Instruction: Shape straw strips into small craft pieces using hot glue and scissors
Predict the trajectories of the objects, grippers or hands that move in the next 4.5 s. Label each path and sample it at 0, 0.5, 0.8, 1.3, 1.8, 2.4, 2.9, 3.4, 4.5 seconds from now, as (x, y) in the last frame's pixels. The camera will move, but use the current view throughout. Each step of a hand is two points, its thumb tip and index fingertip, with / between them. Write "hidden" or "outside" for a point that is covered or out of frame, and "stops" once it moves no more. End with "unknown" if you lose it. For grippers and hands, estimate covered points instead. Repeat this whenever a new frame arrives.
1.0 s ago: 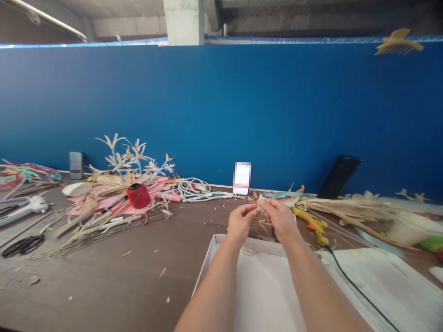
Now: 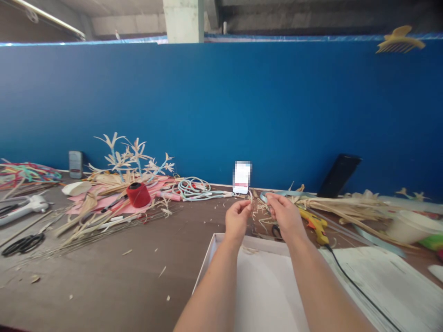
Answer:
small straw flower piece: (250, 197) (243, 199) (244, 199) (245, 198) (245, 199) (246, 199) (250, 199) (257, 201) (269, 215)
short curled straw strip: (250, 250) (250, 250) (250, 252) (252, 251) (254, 238) (258, 224) (262, 218) (265, 219) (273, 216)
left hand: (252, 206)/(252, 202) (243, 203)/(242, 199) (244, 203)/(243, 199) (245, 203)/(244, 200) (246, 204)/(245, 200) (246, 205)/(246, 201) (250, 205)/(250, 201) (257, 208)/(258, 205) (269, 218)/(270, 217)
right hand: (268, 196)/(266, 195) (262, 243)/(257, 249) (257, 247)/(256, 252) (261, 246)/(256, 248) (257, 238)/(252, 232) (258, 220)/(259, 225) (265, 213)/(271, 220) (270, 211)/(270, 208) (273, 209)/(279, 218)

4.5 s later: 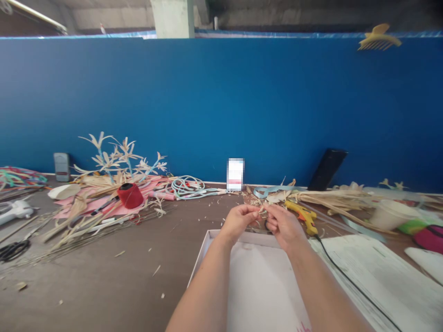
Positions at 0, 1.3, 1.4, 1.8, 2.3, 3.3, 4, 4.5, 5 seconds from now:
small straw flower piece: (260, 209) (254, 200) (254, 200) (255, 201) (255, 203) (258, 204) stops
left hand: (261, 212)/(261, 211) (253, 205)/(253, 204) (253, 206)/(254, 204) stops
right hand: (264, 203)/(270, 211) (265, 203)/(266, 200) (266, 203)/(267, 200) (268, 201)/(268, 201) (264, 203)/(264, 206) (265, 203)/(268, 205) stops

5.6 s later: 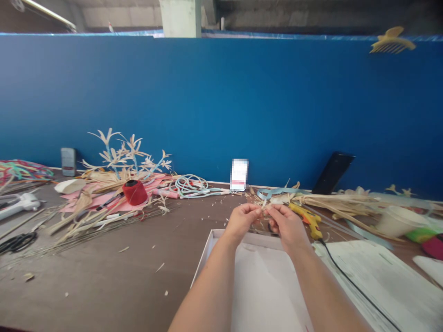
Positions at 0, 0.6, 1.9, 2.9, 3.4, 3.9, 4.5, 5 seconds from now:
small straw flower piece: (264, 207) (265, 207) (264, 206) (252, 200) (253, 201) (255, 201) (243, 195) (242, 194)
yellow hot glue gun: (310, 219) (310, 219) (310, 219) (310, 219) (308, 216) (309, 210) (294, 194) (283, 199)
left hand: (263, 209)/(262, 211) (264, 210)/(263, 211) (264, 210)/(263, 212) (252, 203)/(253, 204) (254, 203)/(253, 206) (254, 205)/(254, 206) (242, 197)/(241, 198) (240, 197)/(240, 198)
right hand: (267, 206)/(267, 210) (268, 206)/(270, 211) (268, 206)/(269, 210) (273, 202)/(272, 206) (303, 224)/(318, 220) (304, 217)/(310, 217) (285, 207)/(287, 208) (278, 212)/(285, 222)

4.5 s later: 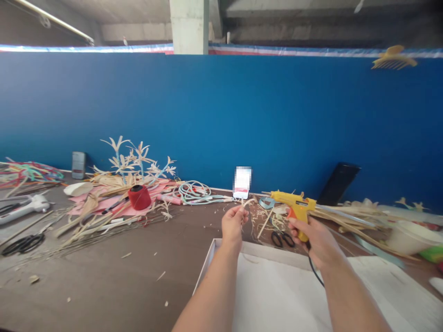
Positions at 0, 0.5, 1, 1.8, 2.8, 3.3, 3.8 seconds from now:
yellow hot glue gun: (298, 206) (287, 211) (283, 212) stops
right hand: (288, 219)/(291, 219) (281, 223)/(288, 234) (279, 225)/(284, 235) (274, 223)/(271, 221) stops

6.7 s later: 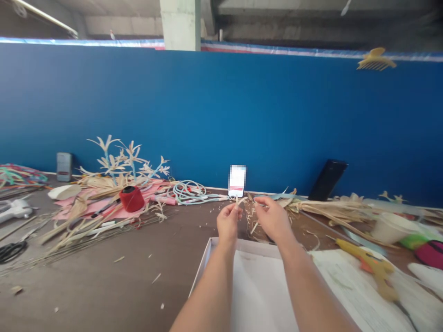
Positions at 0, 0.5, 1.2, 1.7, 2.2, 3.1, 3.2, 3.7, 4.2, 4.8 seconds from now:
small straw flower piece: (239, 201) (246, 204) (251, 206) (253, 206) (253, 206) (251, 207) stops
left hand: (239, 205)/(239, 205) (244, 208)/(245, 208) (251, 211)/(251, 210) (251, 211)/(252, 210) (251, 211)/(251, 210) (249, 210)/(250, 209) (249, 210)/(250, 209) (248, 211)/(250, 210) (247, 212)/(250, 210) (245, 211)/(247, 208)
right hand: (258, 205)/(255, 202) (255, 208)/(251, 208) (256, 208)/(254, 210) (256, 207)/(255, 210) (256, 208)/(254, 210) stops

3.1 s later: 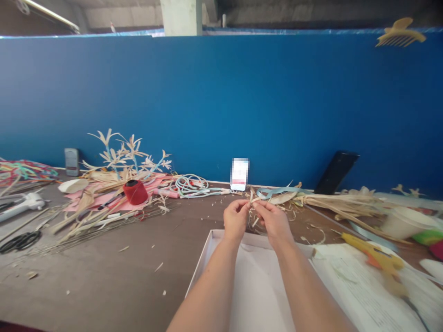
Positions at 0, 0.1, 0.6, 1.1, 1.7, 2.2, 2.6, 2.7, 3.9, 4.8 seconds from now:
right hand: (254, 202)/(253, 203) (255, 202)/(253, 203) (254, 203)/(253, 203) (254, 203)/(252, 203) (253, 203)/(252, 202) (256, 202)/(255, 206) (256, 203)/(255, 206) (256, 203)/(255, 206) (245, 207)/(244, 209) (245, 207)/(245, 210)

